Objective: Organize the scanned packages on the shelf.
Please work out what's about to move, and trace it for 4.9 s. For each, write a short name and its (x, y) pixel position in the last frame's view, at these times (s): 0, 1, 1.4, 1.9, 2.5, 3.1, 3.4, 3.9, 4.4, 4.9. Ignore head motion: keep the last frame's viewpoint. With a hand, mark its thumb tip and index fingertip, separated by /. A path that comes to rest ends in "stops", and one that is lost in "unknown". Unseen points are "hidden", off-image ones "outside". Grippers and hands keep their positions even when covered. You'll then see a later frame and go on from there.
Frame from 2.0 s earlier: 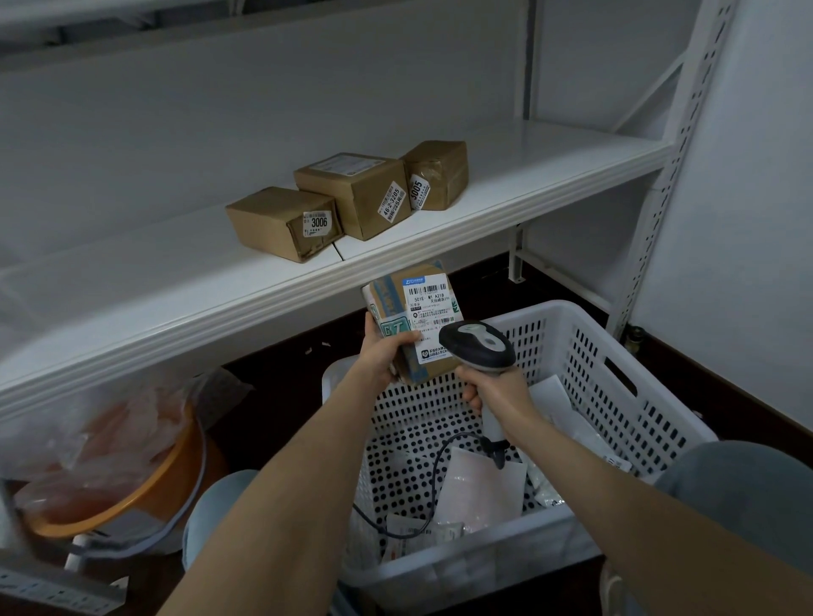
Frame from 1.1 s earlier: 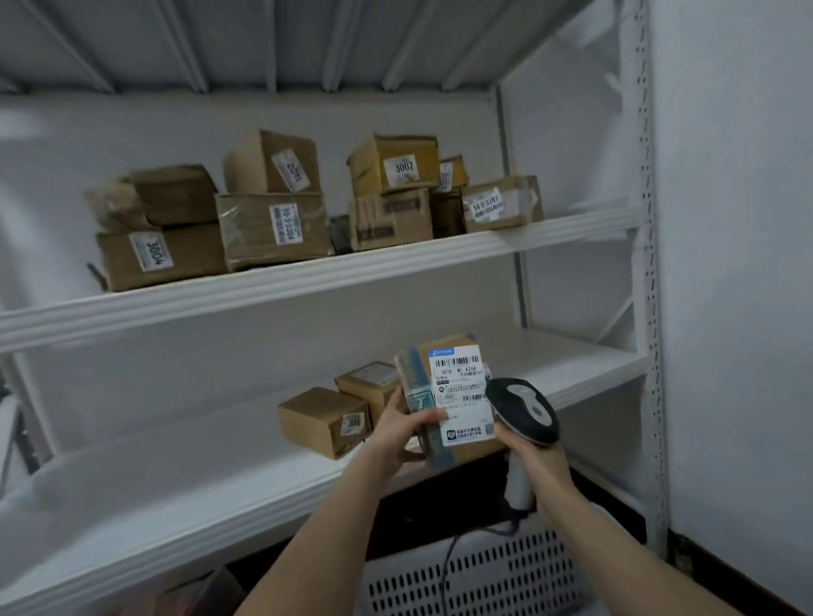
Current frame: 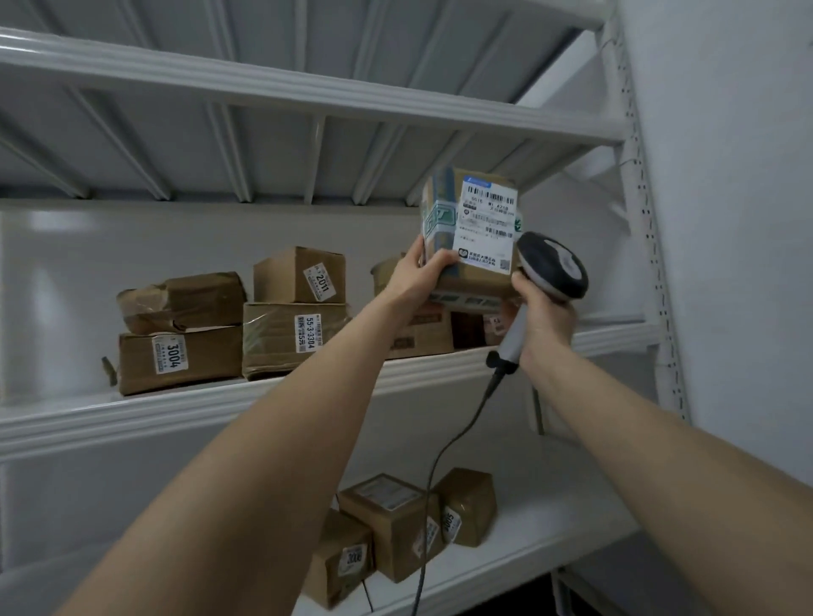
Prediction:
cardboard box with green-printed tape: (470, 239) (498, 263) (511, 271) (520, 277) hidden hidden hidden hidden hidden hidden
handheld barcode scanner: (542, 290) (532, 257) (557, 277) (605, 362) outside outside outside outside outside outside
left hand: (453, 251)/(437, 236) (507, 272)/(505, 255) (512, 287)/(512, 272) (549, 350)/(556, 345) outside outside outside outside outside outside
right hand: (505, 272)/(518, 280) (509, 246)/(516, 258) (532, 264)/(537, 276) (578, 350)/(576, 358) outside outside outside outside outside outside

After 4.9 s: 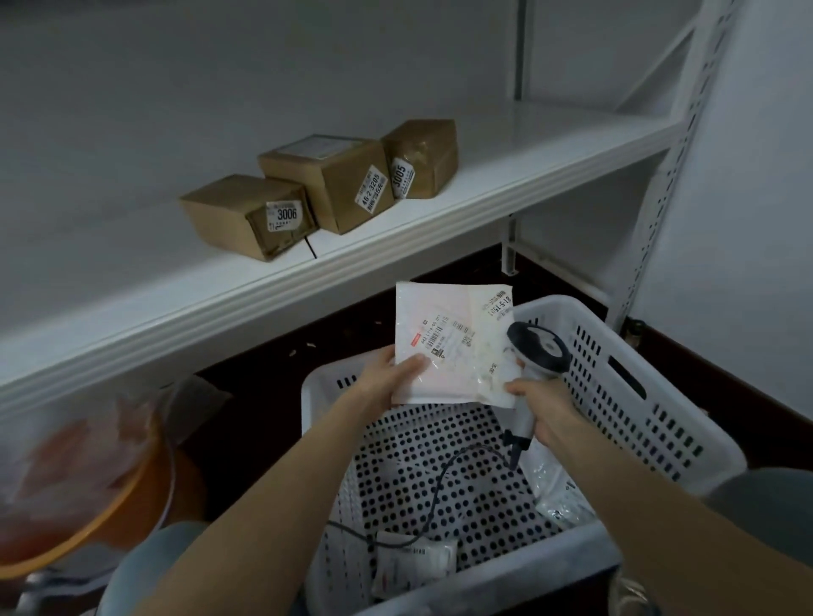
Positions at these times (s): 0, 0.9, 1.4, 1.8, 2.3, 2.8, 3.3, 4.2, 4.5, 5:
handheld barcode scanner: (535, 370) (538, 367) (517, 353) (516, 340) (537, 331) (558, 350) (554, 353) (484, 382) stops
pinkish white bubble mailer: (453, 344) (453, 362) (445, 388) (446, 385) (449, 369) (472, 346) (436, 336) stops
left hand: (424, 362)/(412, 355) (424, 345)/(405, 350) (440, 331)/(436, 335) (448, 336)/(440, 338) (427, 356)/(421, 352) (408, 332)/(397, 347) (418, 364)/(413, 363) (411, 364)/(409, 361) stops
right hand: (497, 390)/(506, 383) (512, 390)/(523, 381) (513, 388)/(511, 375) (514, 368)/(514, 353) (507, 349)/(518, 340) (517, 351)/(537, 352) (523, 367)/(526, 371) (462, 399)/(465, 406) stops

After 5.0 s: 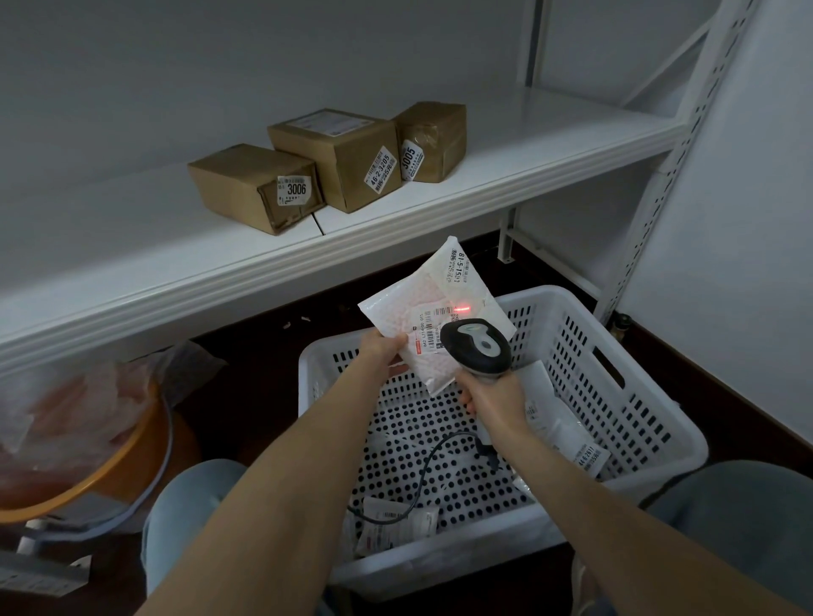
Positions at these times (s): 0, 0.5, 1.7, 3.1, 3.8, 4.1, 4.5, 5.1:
handheld barcode scanner: (478, 363) (479, 363) (485, 346) (466, 345) (472, 344) (471, 346) (469, 346) (460, 355)
pinkish white bubble mailer: (436, 314) (437, 314) (421, 347) (443, 305) (441, 301) (444, 301) (440, 296) (425, 305)
left hand: (406, 340)/(405, 339) (407, 339)/(406, 338) (401, 308)/(400, 304) (408, 331)/(400, 330) (406, 329)/(399, 329) (409, 330)/(402, 330) (406, 328)/(400, 328) (394, 339)/(392, 333)
right hand: (457, 378)/(459, 384) (459, 378)/(461, 388) (459, 359)/(474, 347) (445, 362)/(444, 368) (453, 361)/(449, 368) (451, 362)/(450, 371) (450, 363)/(448, 372) (442, 373)/(439, 378)

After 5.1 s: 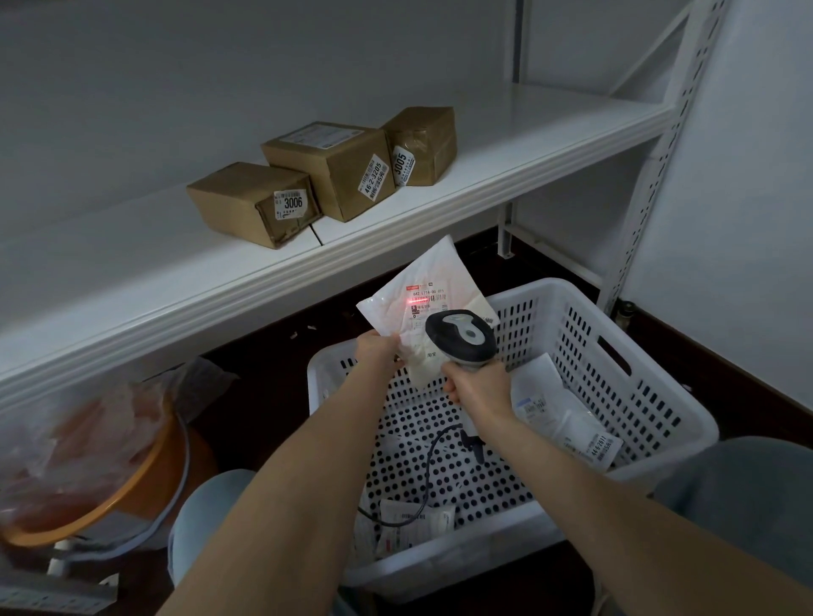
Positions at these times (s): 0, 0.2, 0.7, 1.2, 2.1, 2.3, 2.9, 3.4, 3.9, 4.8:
handheld barcode scanner: (464, 353) (464, 353) (466, 352) (495, 346) (450, 352) (484, 337) (476, 347) (458, 351) (456, 357) (452, 357)
pinkish white bubble mailer: (427, 306) (428, 306) (430, 305) (439, 315) (419, 370) (418, 351) (460, 308) (474, 292) stops
left hand: (398, 342)/(396, 336) (399, 342)/(398, 337) (399, 343)/(399, 337) (410, 354)/(415, 354) (437, 309)/(443, 300) (414, 300)/(404, 298) (406, 322)/(407, 320) (419, 327)/(418, 321) stops
right hand: (447, 372)/(445, 377) (448, 372)/(446, 375) (449, 372)/(446, 376) (467, 358)/(473, 352) (454, 379)/(454, 351) (468, 360)/(476, 339) (454, 356)/(454, 361) (445, 369)/(440, 383) (441, 372)/(437, 386) (436, 374)/(434, 390)

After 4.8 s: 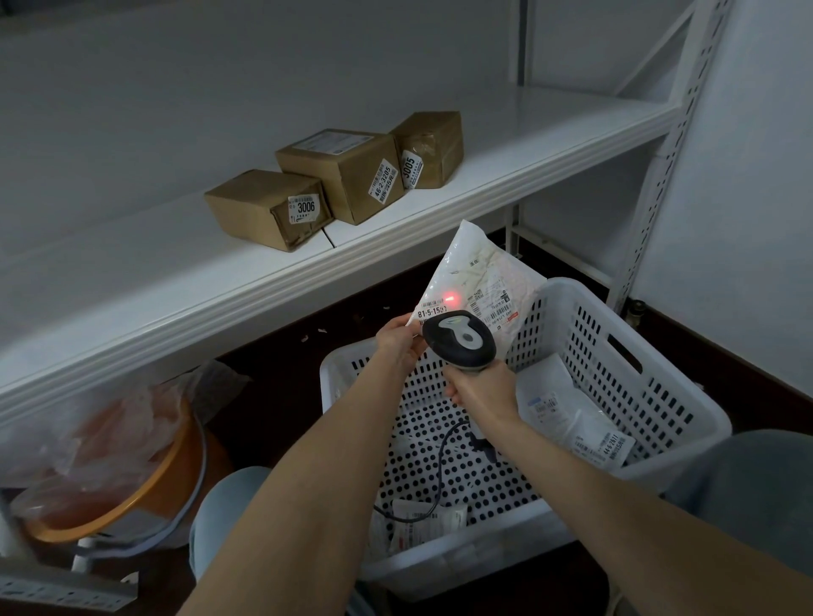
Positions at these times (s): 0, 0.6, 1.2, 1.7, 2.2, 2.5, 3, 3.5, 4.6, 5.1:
handheld barcode scanner: (462, 354) (461, 357) (461, 358) (463, 358) (463, 358) (462, 360) (466, 347) (444, 273) (492, 382) (497, 458)
pinkish white bubble mailer: (479, 288) (471, 287) (473, 286) (474, 290) (475, 286) (476, 285) (480, 277) (416, 183) (153, 238) (153, 238)
left hand: (425, 327)/(423, 317) (416, 326)/(417, 318) (420, 329)/(419, 321) (419, 334)/(418, 321) (421, 330)/(419, 318) (418, 330)/(419, 317) (417, 325)/(418, 312) (342, 237)/(344, 235) (433, 398)/(432, 401) (456, 522)/(450, 489)
right hand: (447, 370)/(446, 387) (447, 373)/(447, 390) (448, 377)/(443, 388) (439, 371)/(444, 383) (443, 372)/(444, 390) (443, 374)/(445, 389) (442, 362)/(447, 374) (412, 285)/(423, 286) (467, 372)/(477, 381) (480, 446)/(483, 456)

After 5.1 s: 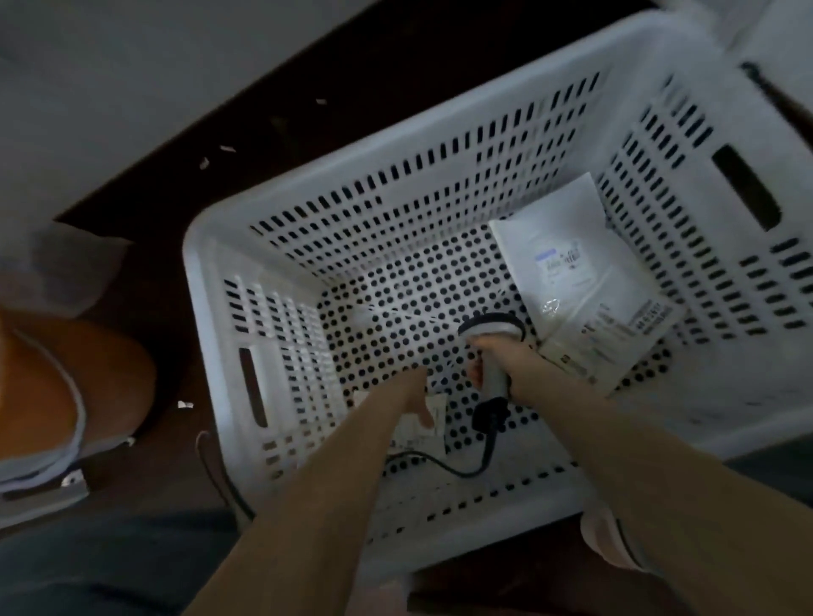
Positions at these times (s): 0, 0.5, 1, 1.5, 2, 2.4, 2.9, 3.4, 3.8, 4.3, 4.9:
handheld barcode scanner: (492, 361) (487, 353) (545, 280) (585, 264) (657, 221) (716, 185) (614, 277) (515, 341) (494, 352) (490, 351) (481, 349)
small white plastic pouch: (417, 425) (421, 367) (434, 266) (397, 296) hidden hidden (327, 193) (342, 120) (339, 121) (346, 125) (348, 122)
left hand: (432, 426)/(425, 376) (420, 333)/(416, 335) (398, 178)/(387, 181) (346, 90)/(343, 99) (449, 277)/(436, 241) (429, 236)/(415, 223) (363, 232)/(348, 221) (358, 223)/(338, 215) (357, 221)/(337, 214) (357, 221)/(337, 221) (355, 220)/(338, 214)
right hand: (467, 343)/(471, 359) (461, 337)/(465, 349) (492, 267)/(497, 271) (496, 271)/(502, 276) (540, 243)/(566, 246) (575, 261)/(613, 261) (508, 292)/(519, 311) (455, 372)/(459, 404) (433, 381)/(441, 397) (429, 378)/(441, 402) (419, 377)/(437, 394)

